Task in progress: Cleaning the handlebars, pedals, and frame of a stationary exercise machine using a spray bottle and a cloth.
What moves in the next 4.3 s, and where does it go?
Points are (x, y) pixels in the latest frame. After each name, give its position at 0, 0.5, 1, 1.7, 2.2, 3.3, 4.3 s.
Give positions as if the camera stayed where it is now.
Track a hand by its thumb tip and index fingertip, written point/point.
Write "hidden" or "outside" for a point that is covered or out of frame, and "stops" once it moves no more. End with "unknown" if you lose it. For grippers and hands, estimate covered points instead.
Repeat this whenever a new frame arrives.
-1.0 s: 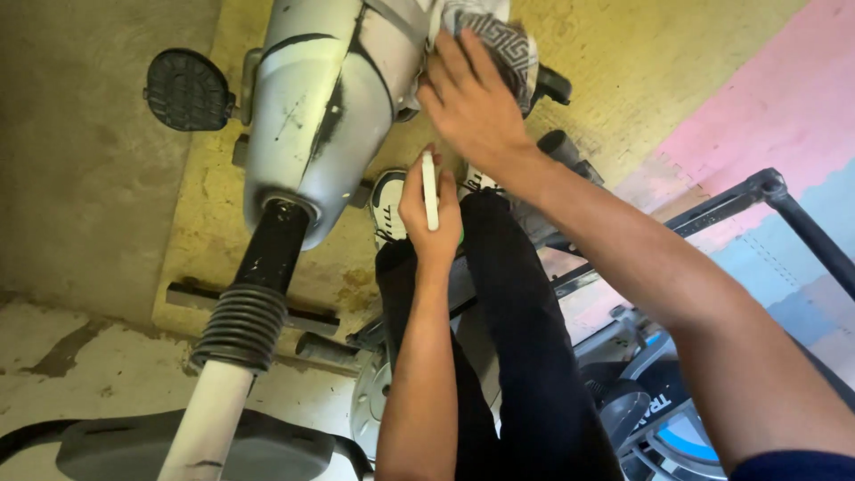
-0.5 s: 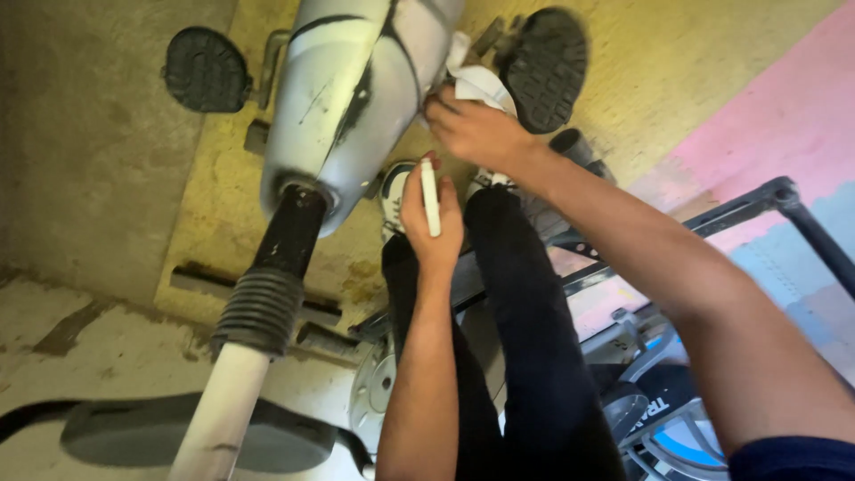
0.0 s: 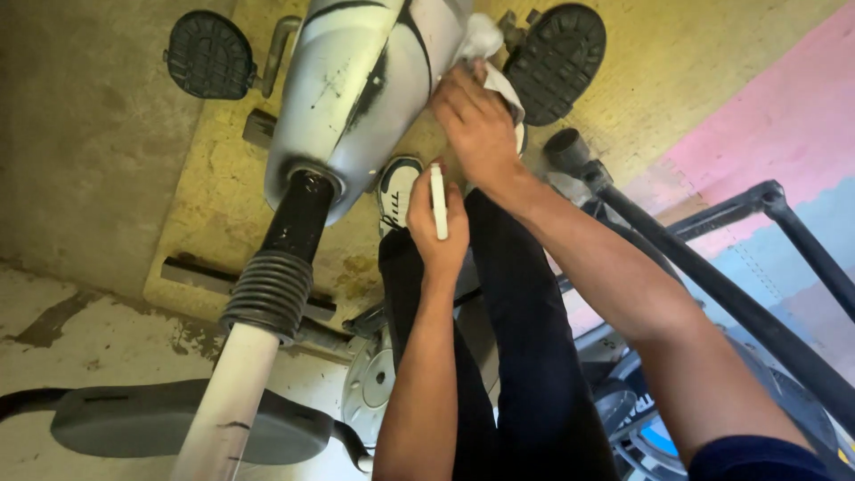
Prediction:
green spray bottle with white trigger head: (440, 206) (404, 238) (340, 310) (356, 282) (355, 274) (365, 270) outside
white and grey patterned cloth: (486, 60) (453, 25) (374, 192) (379, 166) hidden (370, 196) (457, 365)
left hand: (450, 189)/(438, 164) (413, 211)/(402, 189) (344, 285)/(335, 262) (364, 262)/(358, 239) (359, 256)/(352, 233) (368, 251)/(360, 228) outside
right hand: (449, 117)/(440, 101) (430, 60)/(446, 10) (359, 202)/(370, 183) (388, 165)/(387, 150) (398, 124)/(390, 116) (368, 147)/(361, 141) (474, 381)/(465, 304)

